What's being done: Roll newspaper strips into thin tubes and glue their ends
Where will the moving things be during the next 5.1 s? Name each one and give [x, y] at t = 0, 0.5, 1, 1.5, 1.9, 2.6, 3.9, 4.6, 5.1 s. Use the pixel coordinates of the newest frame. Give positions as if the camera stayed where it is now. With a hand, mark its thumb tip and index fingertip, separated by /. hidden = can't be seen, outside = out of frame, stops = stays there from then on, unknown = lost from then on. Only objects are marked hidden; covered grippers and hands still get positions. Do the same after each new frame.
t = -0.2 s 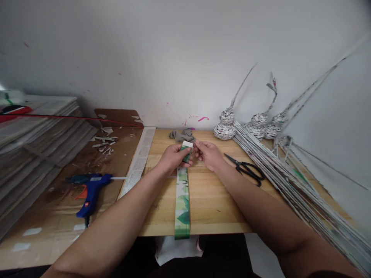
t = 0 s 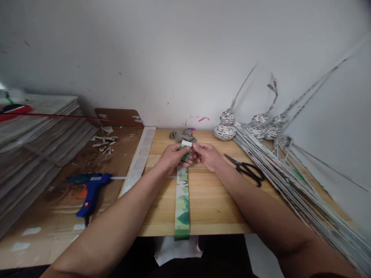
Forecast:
left hand: [191, 148]/[192, 151] [192, 149]/[193, 154] [191, 151]/[193, 155] [194, 152]/[195, 155] [195, 150]/[195, 153] [193, 146]/[194, 151] [196, 149]/[195, 153] [197, 150]/[195, 154] [197, 151]/[198, 156]
right hand: [193, 145]/[191, 150] [191, 147]/[189, 150] [191, 147]/[191, 150] [192, 147]/[190, 150] [192, 146]/[193, 150] [183, 140]/[185, 139] [195, 148]/[191, 151] [195, 146]/[193, 151] [194, 145]/[197, 151]

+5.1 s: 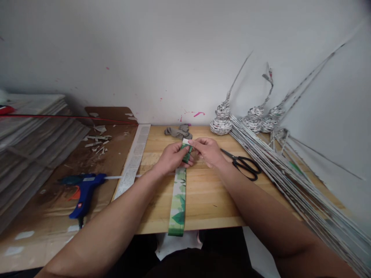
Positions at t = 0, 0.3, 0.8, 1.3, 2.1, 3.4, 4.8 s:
left hand: [192, 147]/[193, 152] [189, 144]/[190, 147] [189, 146]/[191, 148] [190, 144]/[191, 147] [191, 145]/[191, 149] [192, 147]/[191, 149] [197, 153]/[194, 154]

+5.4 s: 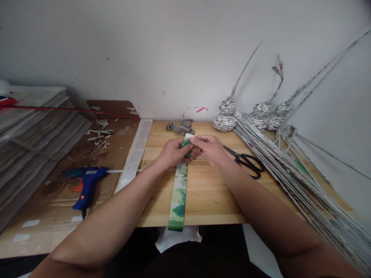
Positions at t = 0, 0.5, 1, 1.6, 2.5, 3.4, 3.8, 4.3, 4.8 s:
right hand: [190, 139]/[189, 142] [194, 132]/[195, 144] [191, 140]/[191, 143] [193, 137]/[192, 141] [193, 139]/[191, 144] stops

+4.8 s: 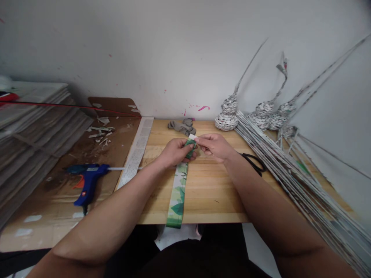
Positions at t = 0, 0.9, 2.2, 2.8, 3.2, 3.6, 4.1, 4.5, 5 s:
right hand: [194, 140]/[195, 144] [193, 137]/[196, 143] [191, 140]/[191, 141] [190, 139]/[194, 143] [190, 139]/[194, 142] [193, 137]/[193, 137] [193, 137]/[190, 139] [195, 138]/[192, 139] [195, 138]/[194, 142]

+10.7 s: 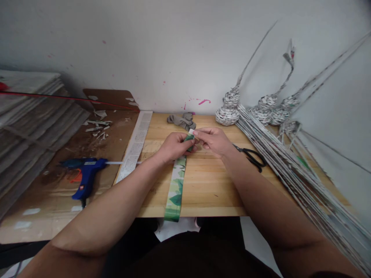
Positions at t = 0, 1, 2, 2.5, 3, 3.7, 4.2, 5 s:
green printed paper strip: [177, 176] [178, 176] [180, 177] [183, 177] stops
right hand: [192, 132]/[190, 135] [192, 131]/[193, 135] [191, 133]/[194, 138] [193, 133]/[193, 137] [193, 133]/[192, 138] [194, 132]/[196, 136] [196, 128]/[192, 136] [196, 128]/[200, 134]

